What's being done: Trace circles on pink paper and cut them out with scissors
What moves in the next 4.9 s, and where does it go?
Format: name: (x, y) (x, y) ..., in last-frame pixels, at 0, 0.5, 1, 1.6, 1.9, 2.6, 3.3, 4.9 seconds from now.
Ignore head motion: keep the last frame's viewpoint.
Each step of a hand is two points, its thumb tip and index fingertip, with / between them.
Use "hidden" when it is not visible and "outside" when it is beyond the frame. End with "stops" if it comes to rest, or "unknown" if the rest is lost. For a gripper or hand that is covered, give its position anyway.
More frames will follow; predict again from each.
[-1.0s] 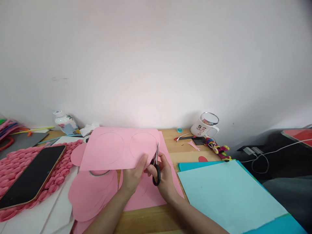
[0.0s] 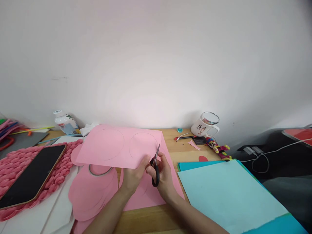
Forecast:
pink paper sheet with traced circles: (120, 147) hidden hidden (120, 144) (121, 143) (120, 143) (122, 142) (104, 146)
black-handled scissors: (156, 166) (155, 166) (155, 165) (156, 163) (156, 162) (157, 162) (157, 163) (149, 172)
right hand: (145, 168)/(152, 155) (145, 166)/(152, 155) (144, 167)/(151, 155) (146, 166)/(152, 152) (146, 165)/(151, 154) (147, 165)/(152, 155) (146, 164)/(153, 155) (142, 182)/(145, 153)

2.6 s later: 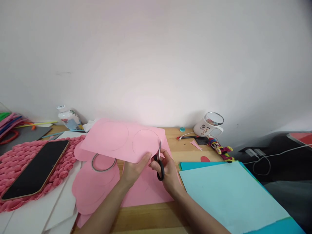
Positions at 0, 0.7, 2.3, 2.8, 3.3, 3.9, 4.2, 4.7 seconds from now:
pink paper sheet with traced circles: (123, 140) (125, 139) (107, 142) (116, 139) (125, 137) stops
black-handled scissors: (159, 161) (159, 161) (152, 170) (154, 164) (158, 160) (161, 160) stops
left hand: (149, 153)/(148, 147) (148, 153)/(146, 146) (139, 145)/(131, 138) unknown
right hand: (150, 163)/(154, 153) (149, 162)/(156, 153) (144, 180)/(147, 151) (148, 167)/(146, 164) (151, 163)/(154, 162) (153, 162)/(154, 159) stops

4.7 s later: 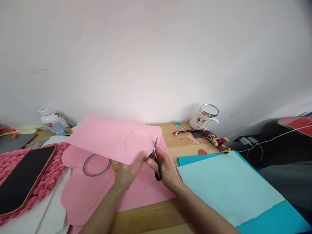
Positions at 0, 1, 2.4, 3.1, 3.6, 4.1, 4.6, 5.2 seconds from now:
pink paper sheet with traced circles: (117, 139) (122, 134) (119, 140) stops
left hand: (145, 154)/(139, 144) (139, 150)/(136, 143) (147, 155)/(144, 149) (146, 155)/(143, 162) (145, 154)/(143, 159) stops
right hand: (147, 162)/(149, 158) (144, 162)/(149, 162) (142, 168)/(149, 165) (142, 167)/(146, 165) (142, 166)/(146, 165) (139, 169)/(147, 166) (140, 169)/(148, 164) (140, 168)/(145, 163)

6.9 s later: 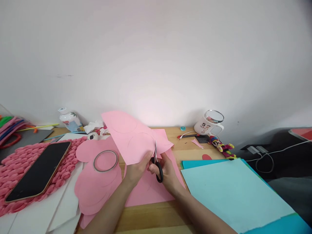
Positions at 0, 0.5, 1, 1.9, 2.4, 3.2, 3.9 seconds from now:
pink paper sheet with traced circles: (132, 135) (132, 134) (133, 133) (134, 132) (138, 132) (144, 140) (143, 139)
left hand: (150, 152)/(148, 156) (149, 151)/(146, 149) (149, 151)/(145, 153) (148, 150)/(145, 153) (147, 148)/(143, 143) (147, 153)/(143, 150) (146, 153)/(140, 146)
right hand: (147, 166)/(151, 152) (147, 166)/(151, 153) (147, 166)/(151, 157) (148, 166)/(152, 158) (146, 167)/(153, 160) (146, 164)/(147, 169) (147, 164)/(148, 168)

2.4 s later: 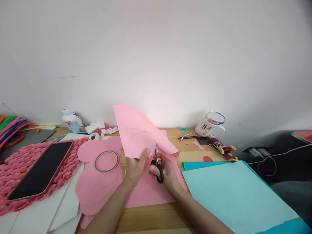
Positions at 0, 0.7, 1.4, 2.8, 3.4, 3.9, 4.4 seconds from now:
pink paper sheet with traced circles: (139, 133) (145, 140) stops
left hand: (148, 149)/(144, 143) (148, 154)/(144, 151) (147, 153)/(141, 147) (148, 154)/(141, 146) (146, 154)/(139, 145) (147, 155)/(138, 143) (147, 154)/(138, 143)
right hand: (147, 167)/(154, 161) (147, 164)/(148, 169) (149, 165)/(149, 169) (148, 165)/(151, 166) stops

